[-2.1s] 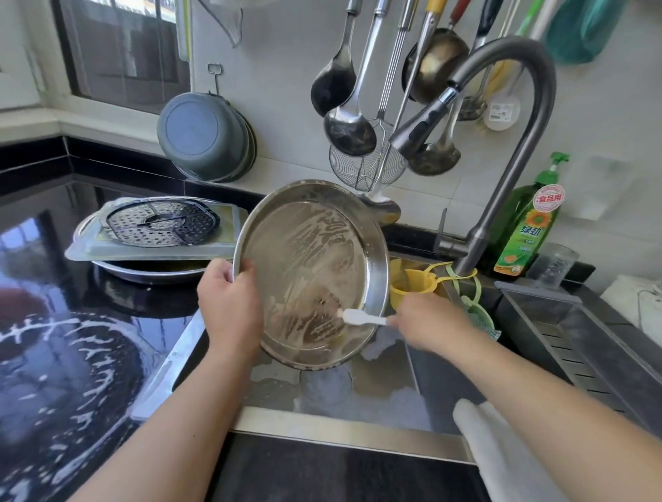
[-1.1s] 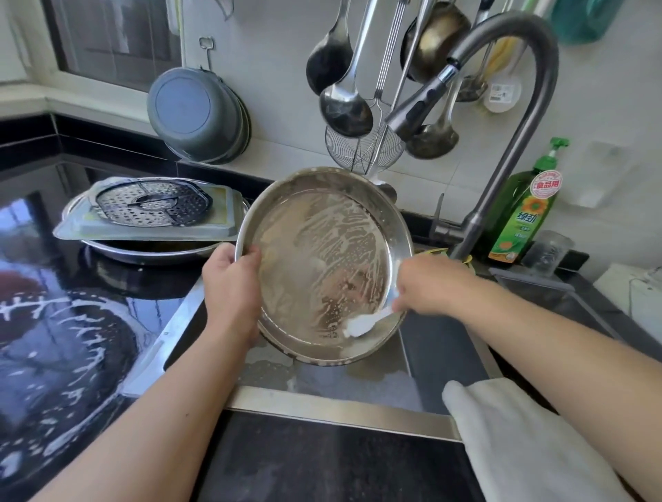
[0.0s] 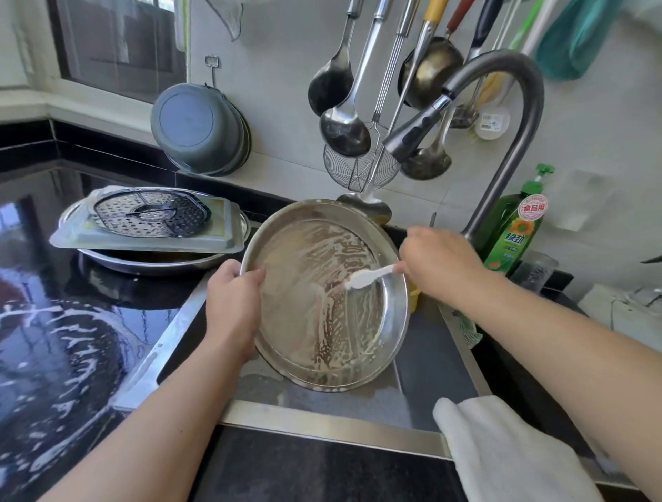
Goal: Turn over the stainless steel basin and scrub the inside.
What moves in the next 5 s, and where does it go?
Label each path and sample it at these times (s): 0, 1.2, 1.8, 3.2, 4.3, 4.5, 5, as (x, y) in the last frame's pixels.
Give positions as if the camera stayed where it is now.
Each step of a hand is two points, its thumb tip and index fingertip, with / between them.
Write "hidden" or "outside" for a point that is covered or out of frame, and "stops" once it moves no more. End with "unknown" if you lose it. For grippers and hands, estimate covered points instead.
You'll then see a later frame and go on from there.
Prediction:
stainless steel basin: (324, 295) (312, 289) (315, 289) (316, 292) (320, 339) stops
white dish brush: (378, 273) (341, 357) (339, 356) (347, 348) (373, 322) (363, 371) (365, 384)
left hand: (262, 267)/(258, 277) (256, 259)/(245, 276) (270, 252)/(251, 279) (273, 262)/(261, 291) (275, 305)/(293, 309) (268, 305)/(271, 305) (264, 307)/(278, 309)
right hand: (390, 269)/(410, 265) (371, 362)/(375, 361) (360, 359)/(365, 368) (363, 357)/(372, 362) (393, 328)/(399, 329) (388, 377)/(389, 380) (385, 391)/(396, 400)

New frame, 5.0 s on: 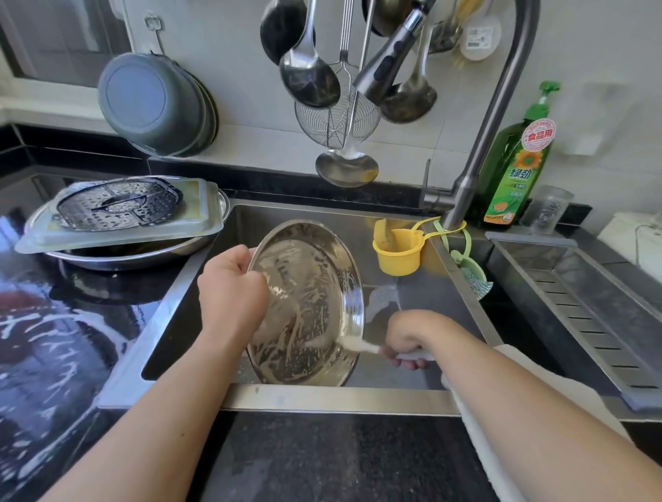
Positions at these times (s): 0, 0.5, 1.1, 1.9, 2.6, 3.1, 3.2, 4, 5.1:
stainless steel basin: (304, 308) (305, 306) (301, 273) (331, 310) (324, 318) (307, 317) (309, 319) (307, 323) (323, 318)
white dish brush: (371, 349) (384, 304) (375, 295) (367, 246) (352, 247) (370, 320) (371, 306) (367, 309) (373, 271)
left hand: (247, 285)/(258, 286) (247, 286)/(250, 285) (242, 279)/(242, 274) (273, 288)/(289, 288) (270, 292)/(289, 294) (263, 287)/(271, 291) (276, 289)/(280, 293) (278, 286)/(302, 275) (262, 297)/(263, 287)
right hand: (393, 353)/(404, 361) (403, 317)/(411, 315) (374, 306)/(376, 312) (374, 264)/(375, 283) (366, 265)/(370, 289) (409, 336)/(411, 329) (399, 312)/(397, 308) (397, 310)/(396, 304) (402, 284)/(405, 281)

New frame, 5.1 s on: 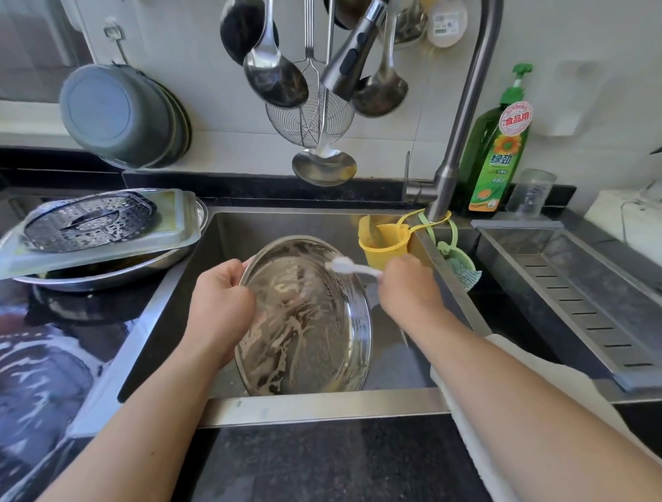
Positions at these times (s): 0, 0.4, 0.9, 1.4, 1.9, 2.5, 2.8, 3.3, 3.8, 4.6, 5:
stainless steel basin: (303, 323) (297, 325) (292, 326) (294, 308) (306, 318) (299, 332) (318, 341) (346, 357) (330, 371) (300, 248) (309, 237)
white dish brush: (359, 269) (360, 285) (361, 271) (362, 280) (339, 264) (332, 269) (358, 247) (363, 240) (360, 241) (277, 327) (297, 328)
left hand: (243, 306)/(242, 296) (241, 302)/(246, 298) (231, 299)/(242, 297) (223, 302)/(217, 290) (246, 305)/(234, 296) (248, 311)/(256, 301) (250, 328)/(240, 314) (246, 340)/(232, 357) (310, 307)/(305, 309) (228, 262)/(235, 263) (239, 244)/(256, 243)
right hand: (389, 281)/(392, 277) (392, 292)/(392, 285) (393, 284)/(398, 277) (367, 300)/(367, 305) (343, 283)/(345, 297) (344, 288)/(349, 301) (362, 265)/(363, 280) (367, 258)/(367, 274) (362, 260)/(364, 275) (299, 322)/(298, 350) (325, 333)/(330, 344)

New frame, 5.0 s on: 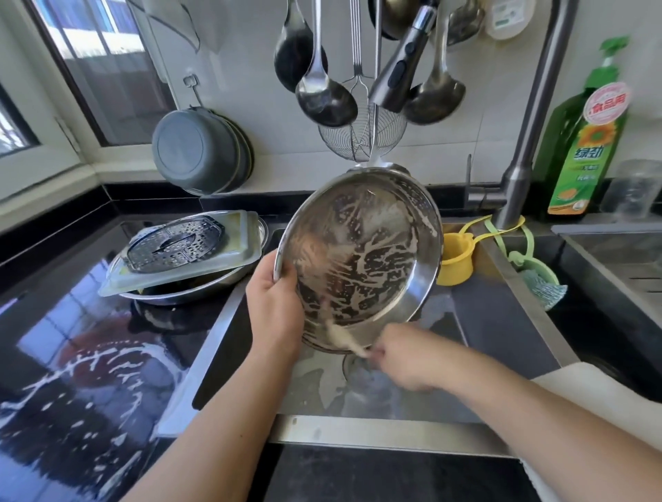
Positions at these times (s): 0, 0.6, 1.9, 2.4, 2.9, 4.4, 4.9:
stainless steel basin: (358, 259) (339, 280) (346, 294) (338, 300) (378, 331) (346, 298) (342, 286)
white dish brush: (352, 345) (337, 356) (411, 333) (406, 330) (406, 276) (402, 343) (416, 310)
left hand: (294, 263)/(309, 263) (288, 288)/(304, 274) (292, 288)/(310, 262) (282, 302)/(299, 272) (316, 302)/(345, 270) (292, 284)/(313, 230) (287, 274)/(298, 227)
right hand: (380, 351)/(386, 363) (361, 360)/(363, 373) (437, 346)/(439, 340) (430, 345)/(438, 344) (423, 287)/(423, 300) (439, 362)/(446, 384) (437, 336)/(440, 341)

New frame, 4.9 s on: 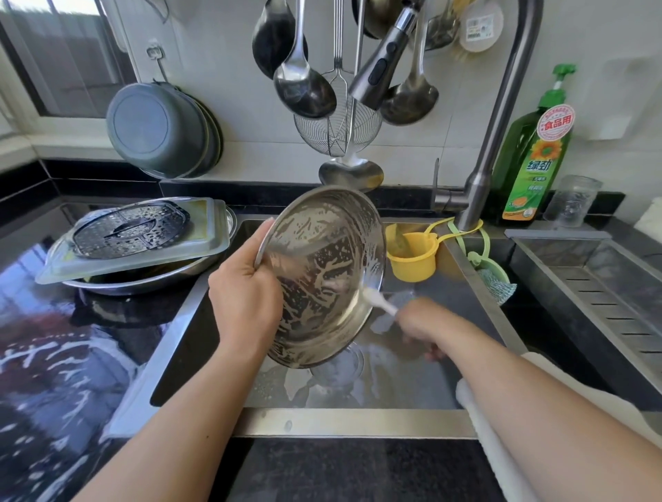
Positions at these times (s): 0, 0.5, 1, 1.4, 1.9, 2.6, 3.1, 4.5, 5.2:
stainless steel basin: (320, 276) (314, 267) (312, 258) (295, 252) (271, 244) (298, 265) (341, 305) (354, 314) (327, 298)
white dish brush: (384, 304) (342, 359) (370, 305) (366, 318) (349, 315) (395, 272) (403, 249) (318, 322) (333, 310)
left hand: (259, 264)/(273, 216) (253, 259)/(255, 217) (252, 259)/(255, 214) (235, 261)/(238, 218) (216, 267)/(209, 227) (237, 270)/(244, 243) (291, 263)/(313, 230) (293, 298)/(314, 245) (263, 278)/(272, 251)
right hand: (403, 329)/(406, 334) (369, 362)/(383, 392) (384, 330)/(392, 328) (382, 328)/(396, 351) (366, 318)/(386, 344) (403, 283)/(410, 309) (402, 260)/(404, 282) (341, 321)/(348, 340) (345, 315)/(358, 325)

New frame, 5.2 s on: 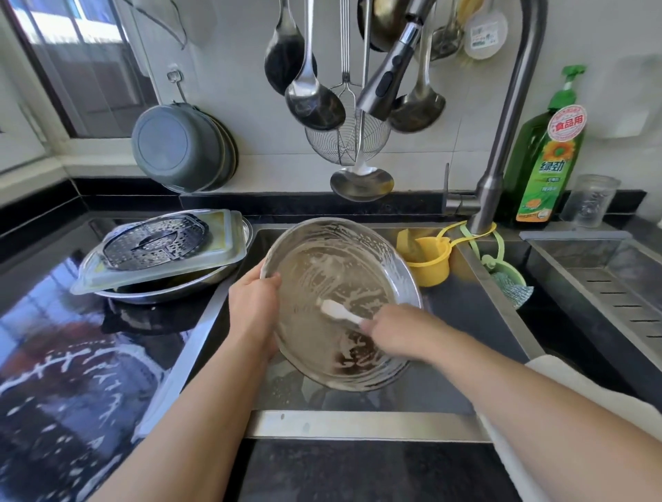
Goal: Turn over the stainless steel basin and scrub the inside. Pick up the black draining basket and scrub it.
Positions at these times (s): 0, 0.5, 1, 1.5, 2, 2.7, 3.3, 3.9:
stainless steel basin: (341, 303) (360, 336) (341, 347) (367, 356) stops
white dish brush: (348, 316) (368, 290) (384, 308) (380, 306) (316, 258) (295, 261) (390, 253) (423, 253)
black perforated draining basket: (154, 241) (154, 241) (154, 241) (154, 241) (154, 241) (156, 236) (275, 254) (365, 305)
left hand: (279, 285)/(287, 259) (308, 292)/(326, 268) (287, 332)/(296, 327) (295, 341)/(295, 344) (221, 261)/(244, 263) (117, 274)/(136, 258) (221, 262)/(235, 259) (314, 297)/(316, 294)
right hand: (359, 321)/(373, 330) (385, 303)/(391, 313) (396, 316)/(411, 340) (394, 317)/(405, 339) (345, 270)/(353, 294) (317, 276)/(328, 302) (394, 273)/(401, 299) (409, 275)/(411, 286)

